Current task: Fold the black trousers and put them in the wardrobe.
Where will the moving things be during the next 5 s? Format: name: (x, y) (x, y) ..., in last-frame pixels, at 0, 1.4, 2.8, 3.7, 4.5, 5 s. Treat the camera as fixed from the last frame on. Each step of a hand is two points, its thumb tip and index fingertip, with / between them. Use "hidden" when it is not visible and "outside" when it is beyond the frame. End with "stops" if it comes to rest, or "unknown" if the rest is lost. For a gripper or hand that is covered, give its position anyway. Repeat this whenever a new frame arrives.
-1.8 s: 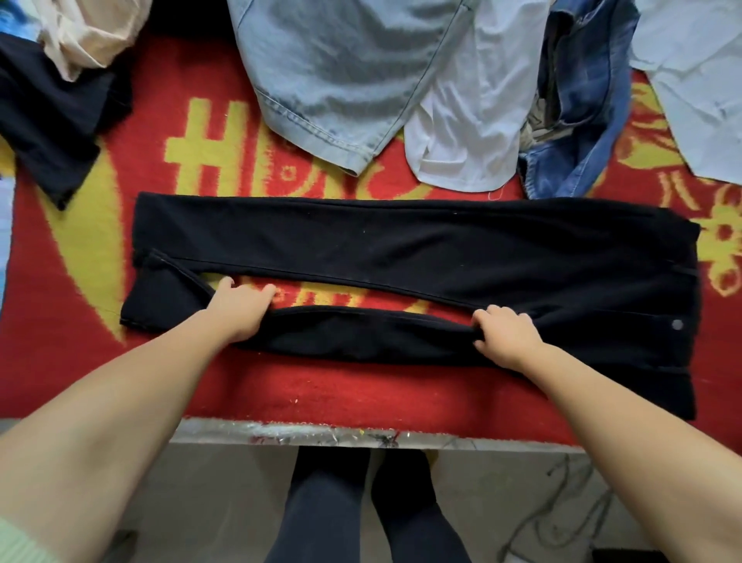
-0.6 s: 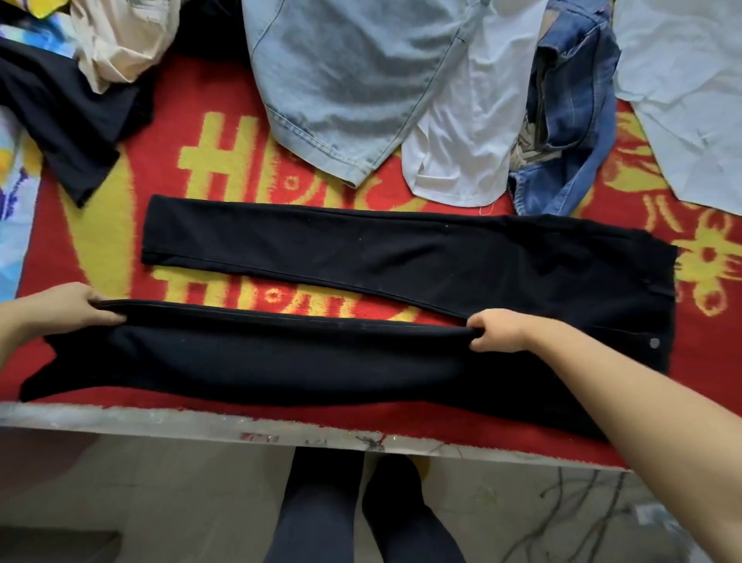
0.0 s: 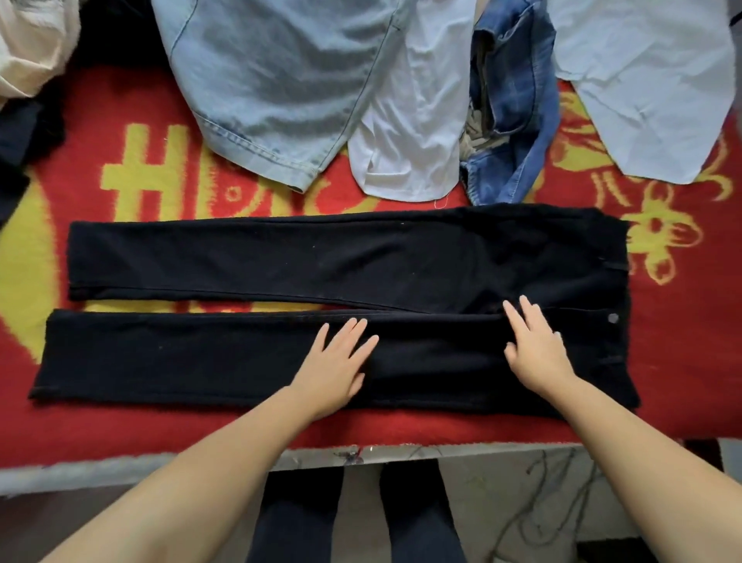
black trousers: (417, 296) (474, 308) (406, 289) (360, 340) (379, 362) (426, 348)
left hand: (359, 378)/(372, 336) (420, 244)/(422, 211) (127, 325)/(114, 325) (82, 262)/(96, 261) (196, 372)/(197, 362) (500, 331)/(496, 313)
right hand: (510, 343)/(509, 301) (602, 231)/(598, 195) (396, 330)/(402, 323) (387, 275)/(387, 261) (413, 355)/(393, 346) (657, 258)/(635, 253)

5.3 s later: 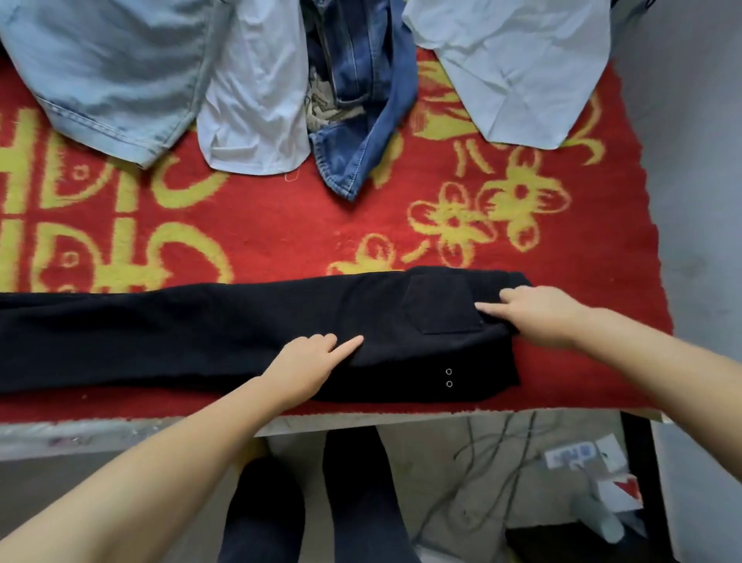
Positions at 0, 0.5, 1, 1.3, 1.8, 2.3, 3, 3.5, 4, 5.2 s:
black trousers: (278, 325) (268, 338) (271, 349) (266, 347) (201, 347) (156, 347) (136, 342) (117, 348) (285, 343) (367, 346)
left hand: (320, 358)/(357, 325) (252, 399)/(275, 356) (160, 432)/(187, 405) (144, 398)/(153, 367) outside outside outside outside (146, 348)/(139, 308) (305, 351)/(302, 310)
right hand: (508, 317)/(470, 296) (475, 360)/(461, 331) (394, 328)/(388, 295) (362, 345)/(356, 307) (133, 368)/(152, 328) (94, 371)/(112, 331) (45, 363)/(43, 318) outside/(51, 290) (206, 332)/(221, 291) (385, 319)/(401, 302)

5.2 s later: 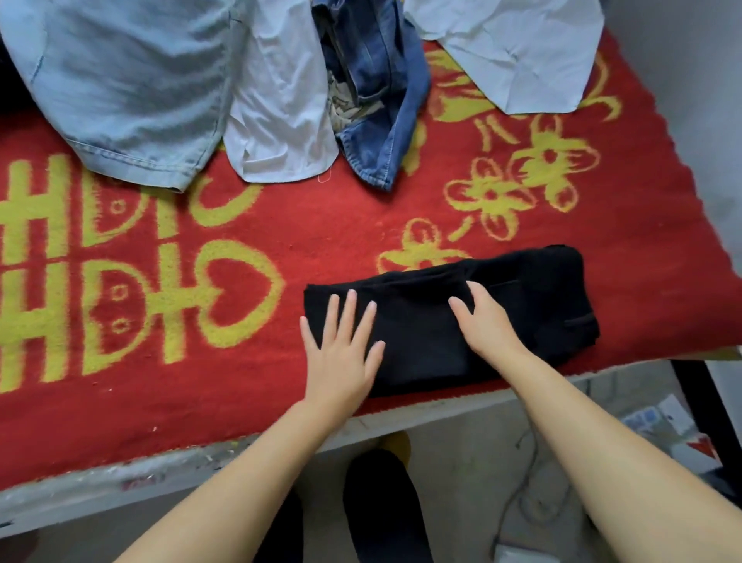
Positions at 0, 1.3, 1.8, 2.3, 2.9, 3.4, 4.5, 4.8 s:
black trousers: (441, 325) (541, 313) (528, 314) (518, 304) (505, 312) (509, 307) (181, 330) outside
left hand: (381, 339)/(369, 299) (541, 307)/(534, 268) (521, 302)/(525, 265) (460, 301)/(442, 292) (500, 305)/(515, 278) (432, 331)/(492, 308) (134, 412)/(150, 322) outside
right hand: (453, 296)/(461, 279) (590, 265)/(612, 237) (541, 282)/(559, 253) (482, 342)/(500, 311) (520, 312)/(547, 297) (472, 378)/(514, 324) (296, 358)/(192, 305) outside

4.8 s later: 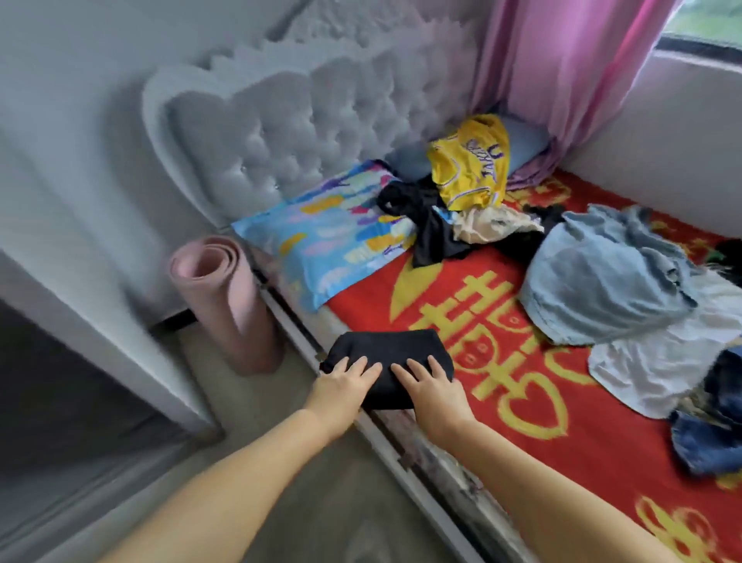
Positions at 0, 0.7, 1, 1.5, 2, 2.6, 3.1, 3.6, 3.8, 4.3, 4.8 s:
black trousers: (387, 364) outside outside (8, 381) (95, 344) (146, 379) (134, 381) (134, 381) (134, 381) (134, 381) hidden
left hand: (348, 389)/(377, 356) outside outside outside (76, 365)/(81, 346) (144, 417)/(142, 391) (9, 339)/(12, 333) outside outside outside (155, 364)/(160, 363)
right hand: (421, 403)/(398, 356) outside outside (27, 371)/outside (112, 351)/(92, 340) (164, 404)/(149, 388) (41, 326)/(51, 322) outside outside outside/(17, 319) (235, 416)/(240, 438)

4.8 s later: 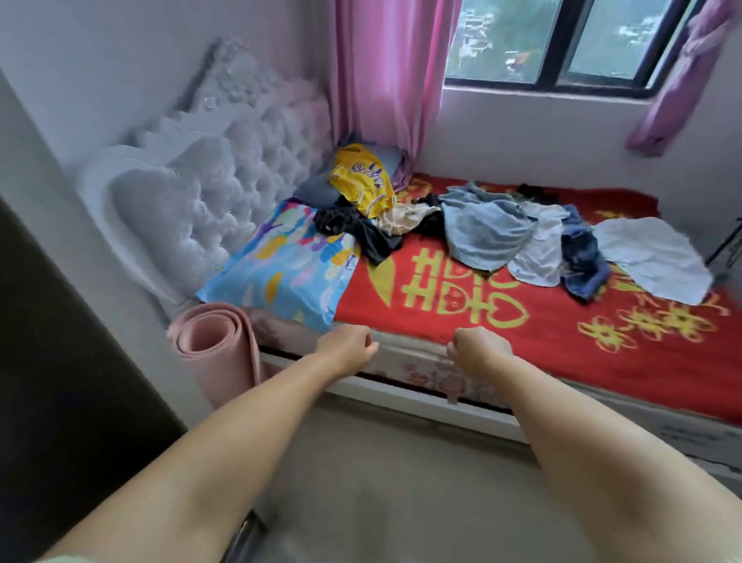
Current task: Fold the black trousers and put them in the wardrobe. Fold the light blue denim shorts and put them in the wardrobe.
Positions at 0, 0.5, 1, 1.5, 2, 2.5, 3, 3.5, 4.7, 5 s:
light blue denim vest: (483, 229) (483, 229) (483, 229) (483, 229) (483, 229) (479, 245) (492, 217) (496, 219) (492, 222) (475, 242)
left hand: (377, 340)/(366, 347) (482, 293)/(469, 300) (479, 230)/(470, 237) (490, 244)/(483, 250) (491, 266)/(487, 267) (488, 266)/(494, 258) (477, 238)/(483, 240) (497, 228)/(511, 235) (495, 183)/(505, 177) (474, 179)/(479, 182)
right hand: (452, 338)/(460, 350) (550, 304)/(559, 316) (539, 240)/(545, 249) (539, 261)/(540, 269) (511, 281)/(511, 282) (508, 293)/(506, 290) (511, 275)/(513, 283) (521, 223)/(517, 228) (531, 202)/(528, 217) (530, 186)/(532, 183)

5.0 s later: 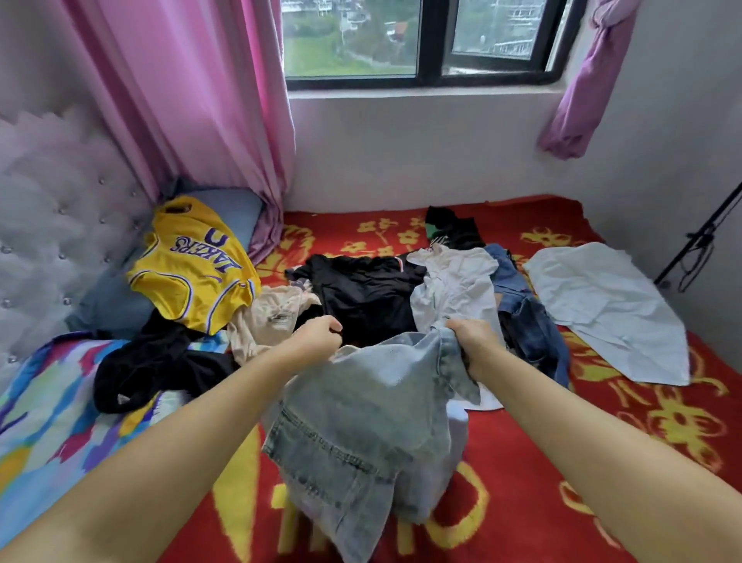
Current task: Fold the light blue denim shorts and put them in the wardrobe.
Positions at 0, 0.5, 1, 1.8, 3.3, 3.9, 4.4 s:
light blue denim vest: (371, 424) (384, 435) (385, 405) (427, 412) (373, 359) (444, 320) (422, 301)
left hand: (334, 335)/(347, 338) (398, 340)/(402, 343) (378, 312)/(394, 311) (428, 322)/(416, 311) (372, 171)/(394, 143) (289, 188)/(305, 184) (346, 140)/(365, 150)
right hand: (444, 327)/(446, 331) (441, 328)/(429, 314) (449, 346)/(441, 341) (464, 294)/(462, 258) (406, 298)/(399, 304) (569, 145)/(559, 151) (574, 148)/(562, 133)

